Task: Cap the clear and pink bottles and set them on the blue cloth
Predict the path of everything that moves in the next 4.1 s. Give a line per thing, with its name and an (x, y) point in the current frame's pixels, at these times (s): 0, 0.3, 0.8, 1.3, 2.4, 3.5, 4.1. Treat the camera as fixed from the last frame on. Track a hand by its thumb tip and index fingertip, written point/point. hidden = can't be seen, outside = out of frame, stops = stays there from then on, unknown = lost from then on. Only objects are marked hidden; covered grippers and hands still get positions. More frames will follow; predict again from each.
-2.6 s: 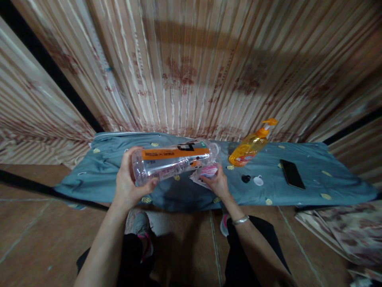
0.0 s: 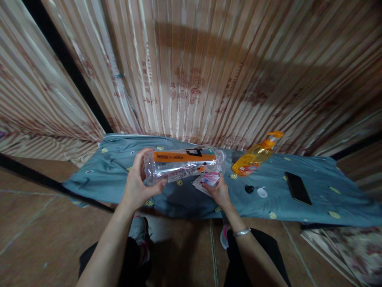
left hand: (169, 177)/(153, 151) (170, 177)/(154, 149) (166, 172)/(153, 146) (163, 171)/(152, 147) (163, 175)/(151, 146) (164, 175)/(146, 149) (162, 175)/(147, 149)

